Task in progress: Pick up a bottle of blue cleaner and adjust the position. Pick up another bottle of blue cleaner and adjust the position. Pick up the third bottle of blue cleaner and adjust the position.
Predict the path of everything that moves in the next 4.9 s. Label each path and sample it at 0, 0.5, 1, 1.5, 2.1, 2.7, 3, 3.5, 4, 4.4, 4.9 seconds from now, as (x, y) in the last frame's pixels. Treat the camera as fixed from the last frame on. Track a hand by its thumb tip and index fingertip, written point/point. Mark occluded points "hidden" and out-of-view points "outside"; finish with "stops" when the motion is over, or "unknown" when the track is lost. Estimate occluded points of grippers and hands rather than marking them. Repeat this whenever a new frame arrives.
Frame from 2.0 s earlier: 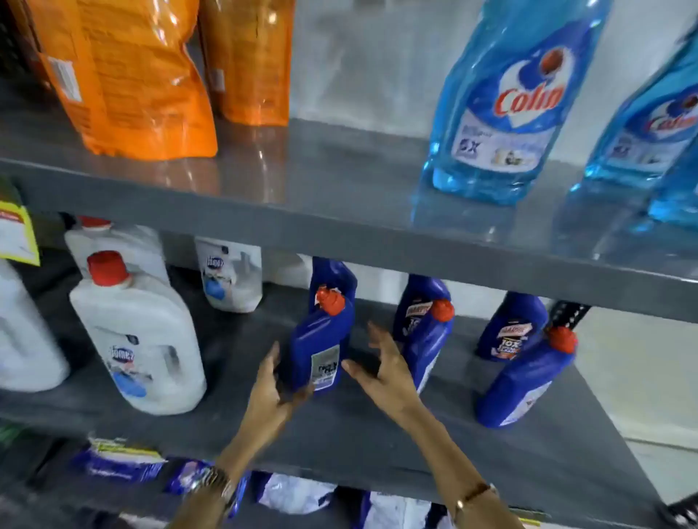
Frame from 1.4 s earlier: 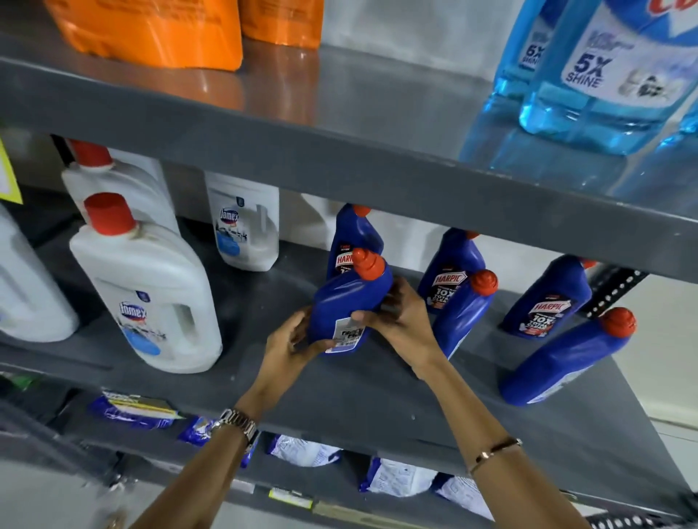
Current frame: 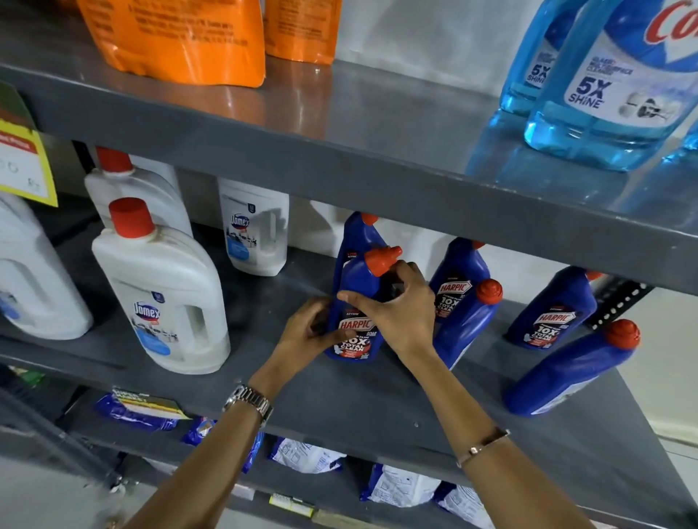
blue Harpic bottle with red cap: (465, 325) (465, 325) (454, 333) (473, 327) (483, 332) (478, 326) (463, 342) stops
blue Harpic bottle with red cap: (567, 370) (567, 370) (567, 370) (567, 370) (567, 370) (567, 370) (567, 370) (567, 370) (569, 367) (595, 378) (638, 380)
left hand: (351, 334)/(343, 308) (339, 348)/(321, 309) (454, 387)/(423, 335) (466, 362)/(446, 335) (507, 393)/(438, 309) (480, 358)/(475, 328) (459, 357)/(462, 332) (451, 385)/(436, 352) (567, 407)/(544, 367) (583, 404)/(574, 363) (650, 447)/(600, 362)
right hand: (339, 291)/(374, 270) (352, 314)/(370, 282) (464, 340)/(479, 291) (491, 331)/(511, 279) (485, 319)/(518, 301) (501, 333)/(509, 289) (464, 341)/(487, 314) (550, 365)/(591, 345) (591, 386)/(609, 339) (608, 390)/(653, 352) (652, 369)/outside

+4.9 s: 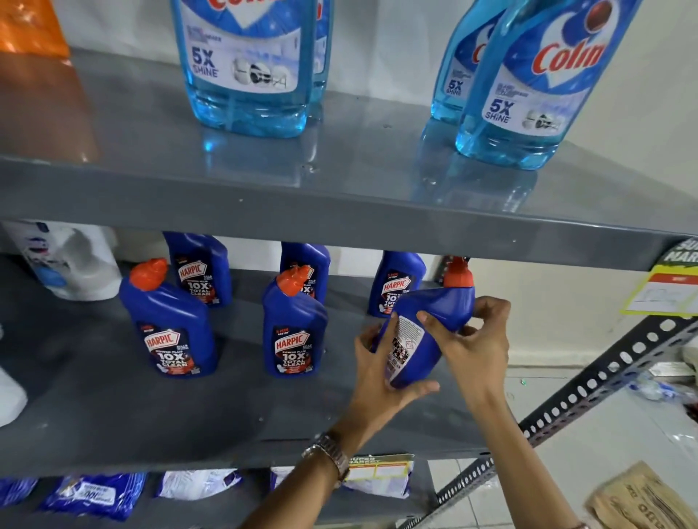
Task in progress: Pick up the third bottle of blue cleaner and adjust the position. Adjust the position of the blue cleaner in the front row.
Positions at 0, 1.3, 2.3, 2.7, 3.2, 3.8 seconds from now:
blue Harpic bottle with red cap: (169, 323) (169, 323) (161, 345) (144, 369) stops
blue Harpic bottle with red cap: (426, 326) (408, 334) stops
left hand: (439, 383)/(400, 317) (381, 382)/(381, 335) (138, 342)/(126, 330) (108, 374)/(115, 358) (239, 417)/(226, 379) (275, 339)/(269, 319)
right hand: (422, 314)/(467, 304) (413, 337)/(438, 305) (175, 347)/(184, 314) (163, 373)/(174, 338) (292, 359)/(340, 331) (313, 335)/(316, 319)

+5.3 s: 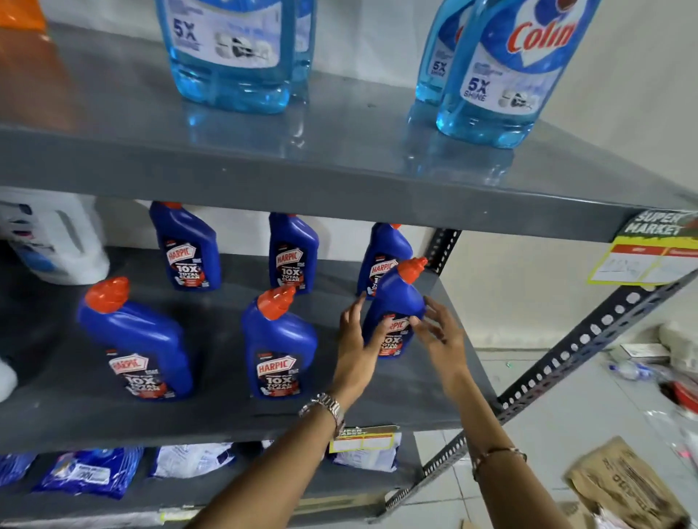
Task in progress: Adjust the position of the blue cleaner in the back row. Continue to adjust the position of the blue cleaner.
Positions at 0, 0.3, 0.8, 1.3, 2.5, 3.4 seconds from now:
blue Harpic bottle with red cap: (393, 312) (398, 318) (403, 352) (404, 352) (408, 357) (408, 357)
left hand: (390, 320)/(368, 295) (388, 320)/(381, 305) (395, 357)/(382, 339) (394, 361)/(383, 345) (264, 369)/(252, 350) (143, 417)/(110, 404)
right hand: (413, 320)/(425, 300) (419, 325)/(427, 308) (428, 362)/(432, 339) (424, 365)/(431, 340) (307, 372)/(313, 347) (238, 440)/(234, 416)

